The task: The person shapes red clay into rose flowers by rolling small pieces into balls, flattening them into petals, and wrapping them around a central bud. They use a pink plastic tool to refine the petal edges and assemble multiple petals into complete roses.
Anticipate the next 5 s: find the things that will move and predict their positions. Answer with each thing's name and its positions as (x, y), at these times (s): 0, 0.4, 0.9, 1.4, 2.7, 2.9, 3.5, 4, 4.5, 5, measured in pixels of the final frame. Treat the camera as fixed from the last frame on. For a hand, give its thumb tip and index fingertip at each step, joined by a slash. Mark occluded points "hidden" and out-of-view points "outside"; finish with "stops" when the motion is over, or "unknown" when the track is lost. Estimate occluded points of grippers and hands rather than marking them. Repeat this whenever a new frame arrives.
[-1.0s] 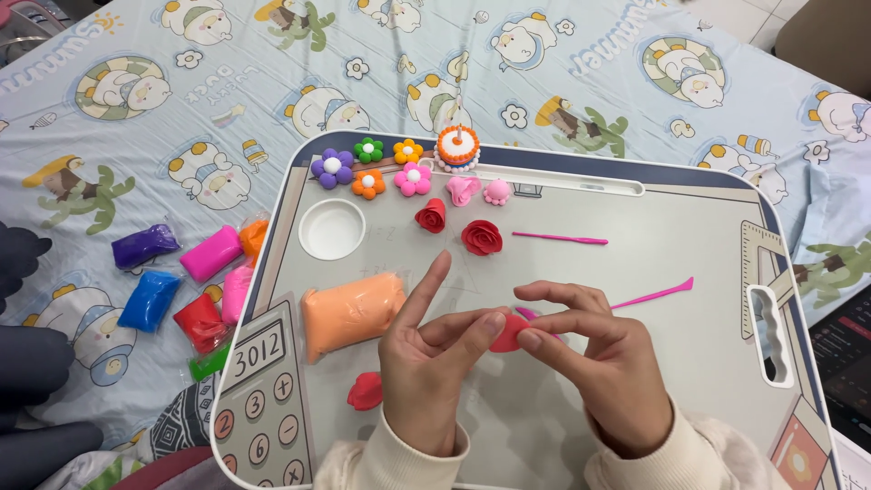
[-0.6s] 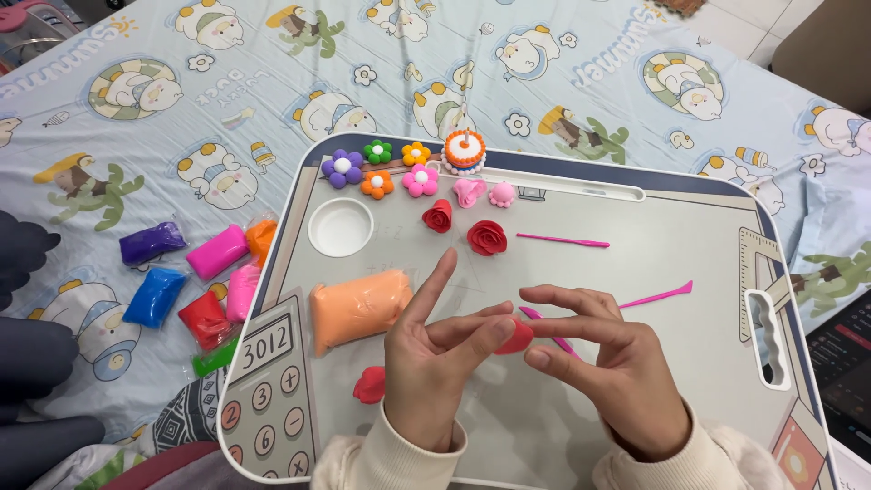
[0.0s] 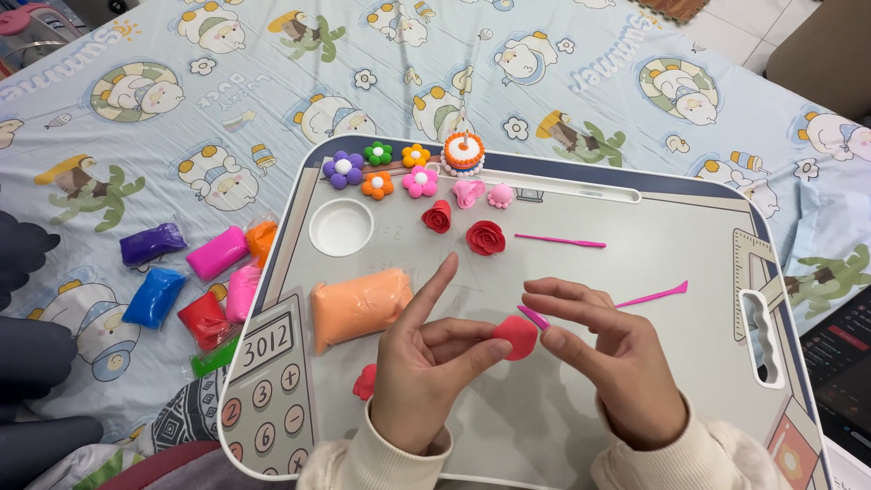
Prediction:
flat red clay petal: (516, 336) (515, 340) (510, 342) (518, 338) (521, 308) (523, 307) (520, 308) (520, 309) (520, 306) (521, 298)
red clay rose: hidden (457, 361) (457, 361) (457, 361) (476, 304) (477, 301) (474, 300) (477, 300) (487, 306) (497, 299)
left hand: (508, 343)/(456, 258) (525, 359)/(451, 251) (516, 341)/(438, 244) (531, 354)/(459, 247) (481, 323)/(483, 305) (483, 324)/(484, 302) (483, 322)/(479, 302) (487, 322)/(477, 304) (503, 323)/(487, 308) (504, 325)/(487, 299)
right hand: (538, 334)/(523, 305) (522, 330)/(516, 339) (531, 332)/(517, 332) (529, 341)/(511, 330) (544, 331)/(517, 298) (546, 332)/(518, 299) (544, 332)/(512, 300) (540, 336)/(519, 294) (543, 339)/(529, 281) (543, 339)/(540, 274)

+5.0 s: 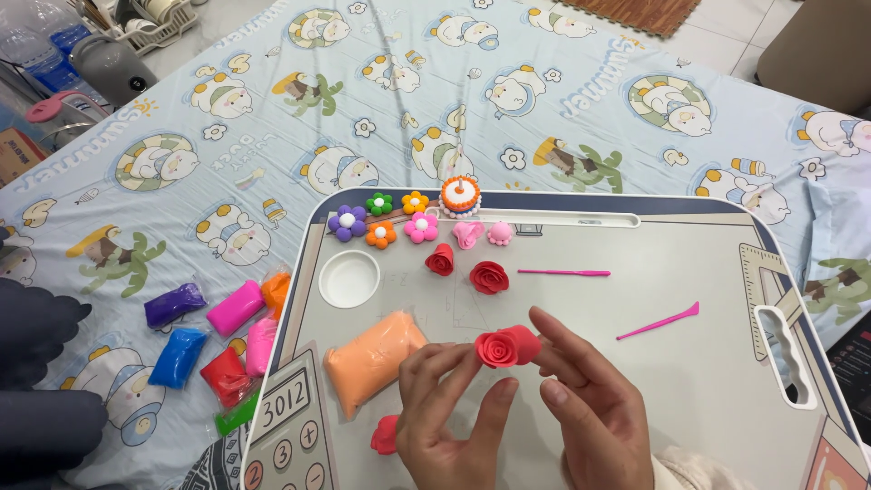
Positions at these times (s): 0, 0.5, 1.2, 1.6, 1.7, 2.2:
red clay rose: (497, 350) (510, 359) (508, 361) (501, 367) (500, 369) (465, 374)
left hand: (506, 375)/(487, 350) (502, 368)/(490, 357) (499, 366)/(479, 347) (496, 367)/(474, 344) (495, 368)/(477, 348) (491, 398)/(462, 369)
right hand: (547, 385)/(540, 316) (545, 396)/(548, 306) (533, 421)/(543, 320) (524, 444)/(542, 322) (521, 452)/(544, 321) (583, 375)/(572, 334)

